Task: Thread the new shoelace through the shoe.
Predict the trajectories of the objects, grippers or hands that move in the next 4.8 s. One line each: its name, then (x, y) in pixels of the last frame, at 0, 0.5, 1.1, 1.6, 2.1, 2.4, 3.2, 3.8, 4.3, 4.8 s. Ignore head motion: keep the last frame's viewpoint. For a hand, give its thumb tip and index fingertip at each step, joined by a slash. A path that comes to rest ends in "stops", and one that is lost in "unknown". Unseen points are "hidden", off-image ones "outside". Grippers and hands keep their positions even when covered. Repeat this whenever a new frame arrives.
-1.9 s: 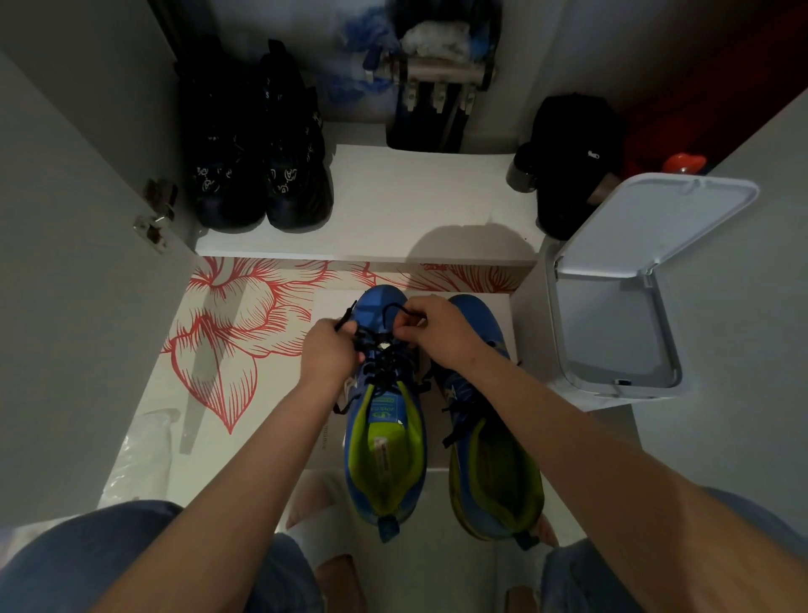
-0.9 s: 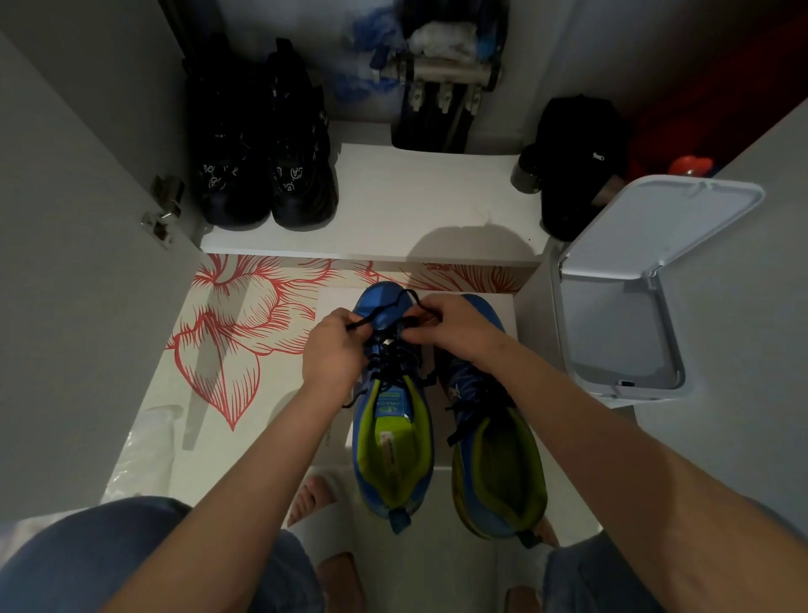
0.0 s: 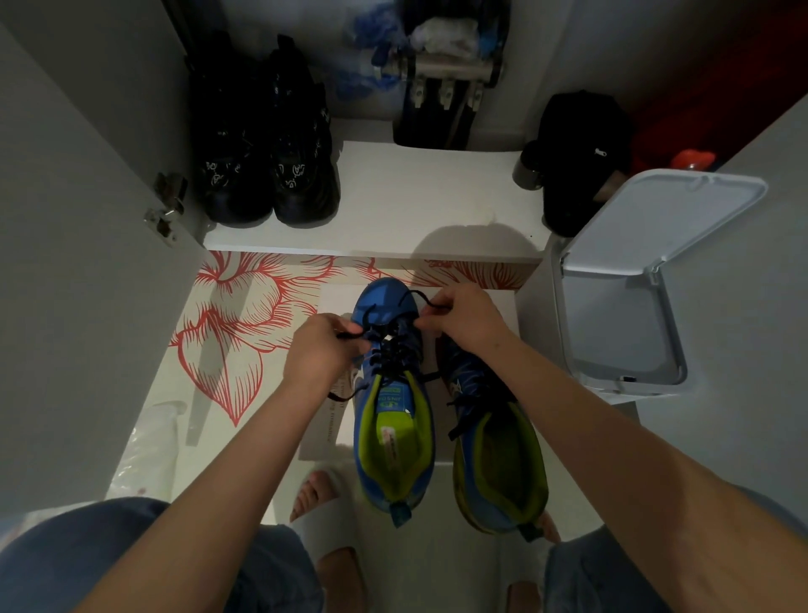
left hand: (369, 343)/(360, 332) (365, 328)/(369, 320) (362, 320)/(375, 321) (364, 340)/(371, 321) (361, 325)/(359, 313) (359, 321)/(362, 313) (359, 333)/(356, 336) (363, 341)/(362, 335) (367, 339)/(368, 331) (369, 320)/(379, 310)
right hand: (417, 323)/(424, 317) (400, 326)/(407, 327) (401, 310)/(410, 314) (416, 345)/(413, 332) (414, 328)/(415, 322) (416, 321)/(407, 312) (423, 340)/(421, 339) (405, 329)/(403, 314) (410, 313)/(408, 319) (412, 323)/(414, 317)

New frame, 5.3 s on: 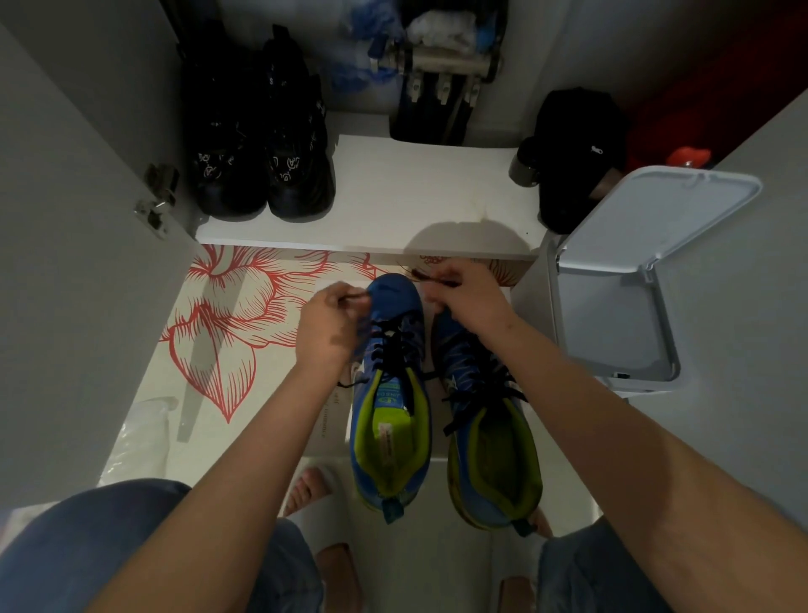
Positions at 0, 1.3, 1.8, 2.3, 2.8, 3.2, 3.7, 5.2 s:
black shoelace: (393, 341) (396, 322) (391, 333) (394, 331) (393, 331) (394, 333) (394, 326) (391, 334)
left hand: (360, 295)/(370, 297) (373, 216)/(392, 219) (369, 316)/(374, 304) (369, 309)/(375, 301) (365, 314)/(373, 303) (369, 321)/(360, 322) (373, 314)/(370, 307) (363, 319)/(368, 310)
right hand: (425, 284)/(425, 280) (418, 185)/(402, 189) (422, 295)/(426, 298) (414, 320)/(413, 312) (418, 318)/(416, 308) (420, 319)/(414, 311) (418, 320)/(410, 313) (408, 336)/(409, 326)

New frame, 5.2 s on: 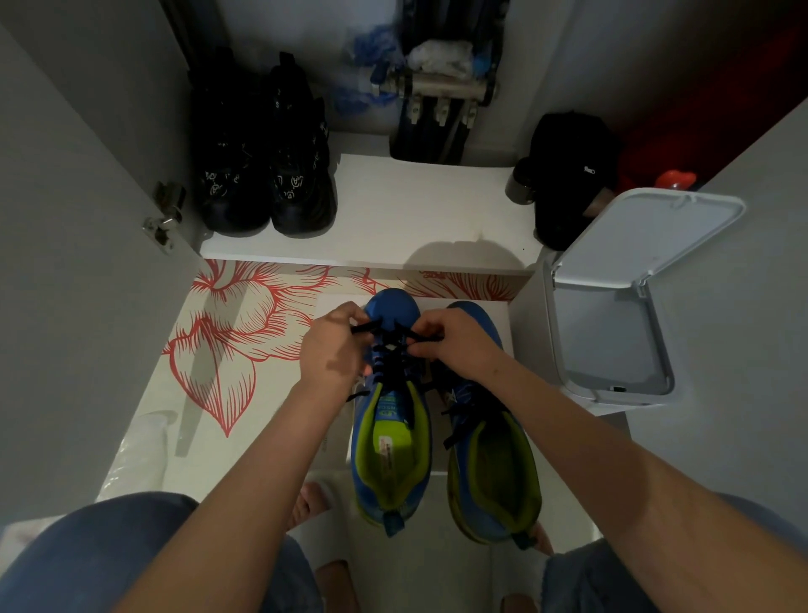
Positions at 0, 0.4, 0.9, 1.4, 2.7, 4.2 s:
left hand: (365, 333)/(369, 324) (357, 336)/(372, 324) (367, 334)/(372, 325) (365, 331)/(365, 332) (370, 355)/(372, 349) (364, 351)/(373, 337)
right hand: (408, 349)/(409, 340) (408, 340)/(407, 334) (417, 322)/(414, 317) (418, 333)/(418, 324) (417, 362)/(411, 349) (409, 357)/(407, 349)

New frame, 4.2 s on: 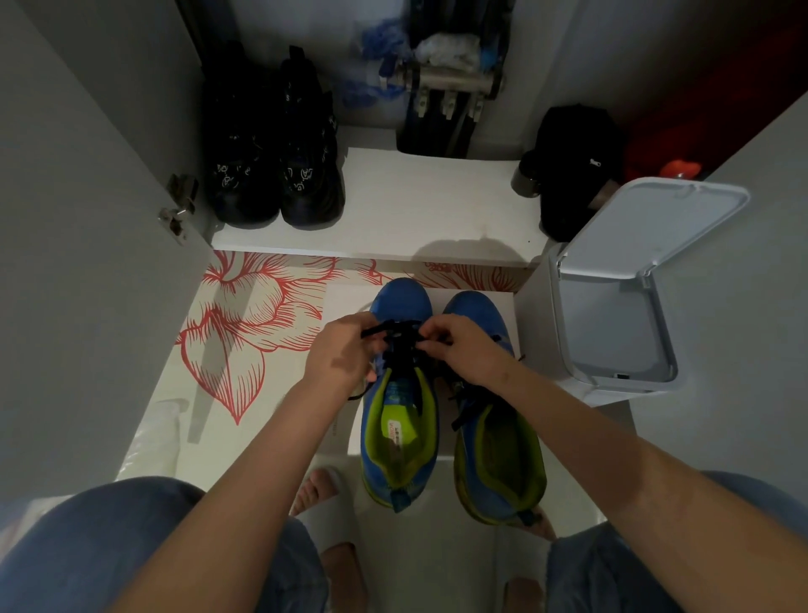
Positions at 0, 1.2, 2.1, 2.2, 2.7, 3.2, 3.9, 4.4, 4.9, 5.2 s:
blue sneaker with lime green lining: (400, 394) (401, 394) (401, 395) (399, 395) (400, 397) (400, 399) (393, 397) (392, 396) (392, 405) (395, 422)
left hand: (373, 338)/(381, 325) (381, 343)/(375, 353) (377, 342)/(380, 334) (369, 357)/(376, 330) (385, 348)/(380, 361) (385, 350)/(393, 346) (368, 334)/(372, 326) (364, 343)/(377, 342) (371, 362)/(356, 381) (365, 372)/(359, 373)
right hand: (417, 345)/(415, 337) (429, 356)/(427, 346) (413, 340)/(415, 338) (409, 338)/(410, 336) (435, 366)/(428, 363) (422, 355)/(425, 358) (426, 333)/(422, 332) (418, 348)/(421, 348) (411, 380)/(443, 388) (416, 393)/(446, 398)

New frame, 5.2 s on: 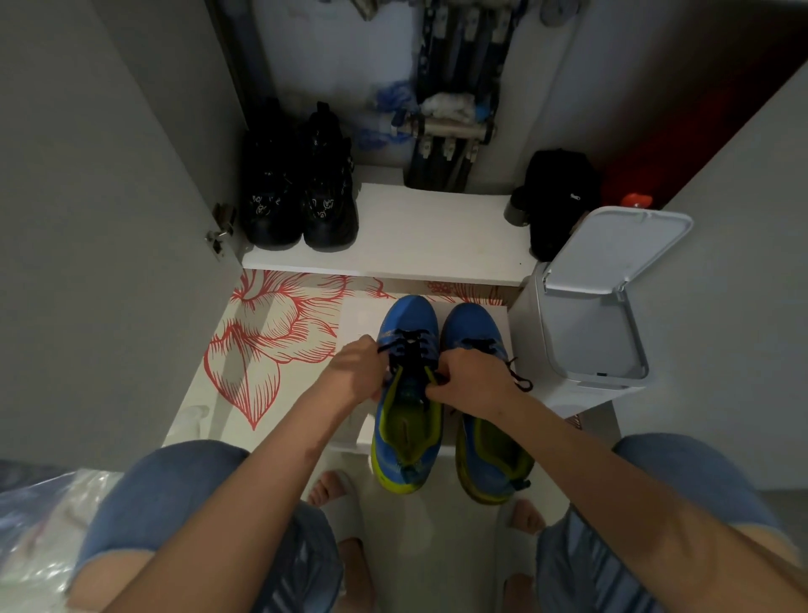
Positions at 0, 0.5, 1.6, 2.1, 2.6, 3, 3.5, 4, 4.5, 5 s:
black shoelace: (408, 349) (404, 349) (418, 268) (406, 275) (400, 279) (431, 271) (430, 267) (425, 266) (423, 263) (434, 268)
left hand: (380, 364)/(374, 366) (367, 343)/(374, 359) (394, 181)/(418, 164) (403, 190)/(421, 167) (411, 394)/(395, 377) (391, 390)/(386, 369) (435, 132)/(454, 131) (425, 162)/(429, 164) (414, 152)/(423, 142) (431, 209)/(436, 211)
right hand: (423, 383)/(449, 387) (435, 344)/(455, 350) (416, 190)/(419, 163) (403, 215)/(397, 199) (389, 206)/(374, 197) (458, 172)/(450, 163) (433, 185)/(420, 177) (426, 193)/(415, 181) (429, 164)/(422, 164) (445, 166)/(440, 159)

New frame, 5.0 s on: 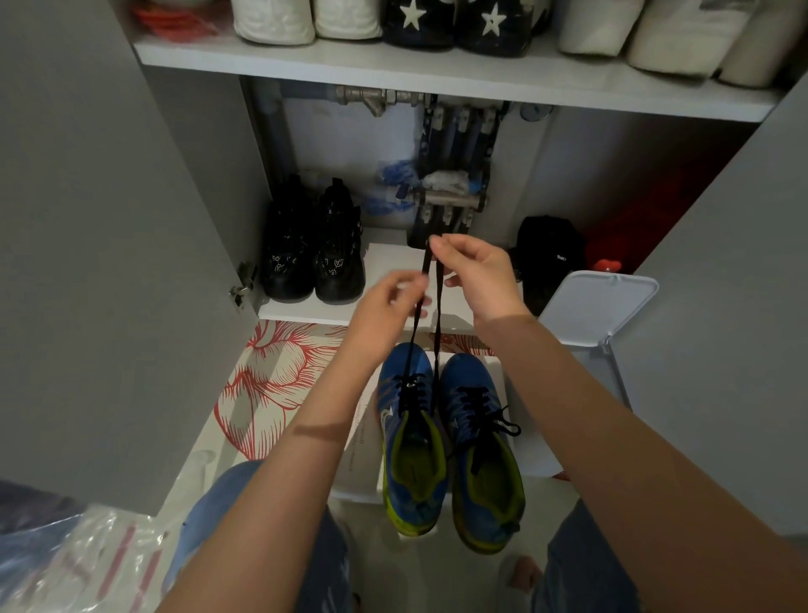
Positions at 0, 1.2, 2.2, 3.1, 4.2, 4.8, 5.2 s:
black shoelace: (427, 324) (411, 362) (410, 407) (411, 402) (415, 392) (406, 394) (409, 396)
left hand: (424, 275)/(429, 276) (426, 352)/(430, 339) (336, 423)/(321, 423) (393, 397)/(389, 416) (421, 378)/(428, 394) (411, 378)/(421, 386) (415, 392)/(417, 391)
right hand: (435, 242)/(432, 235) (438, 377)/(434, 385) (516, 391)/(503, 381) (443, 414)/(445, 411) (425, 385)/(414, 379) (424, 377)/(422, 375) (426, 404)/(420, 401)

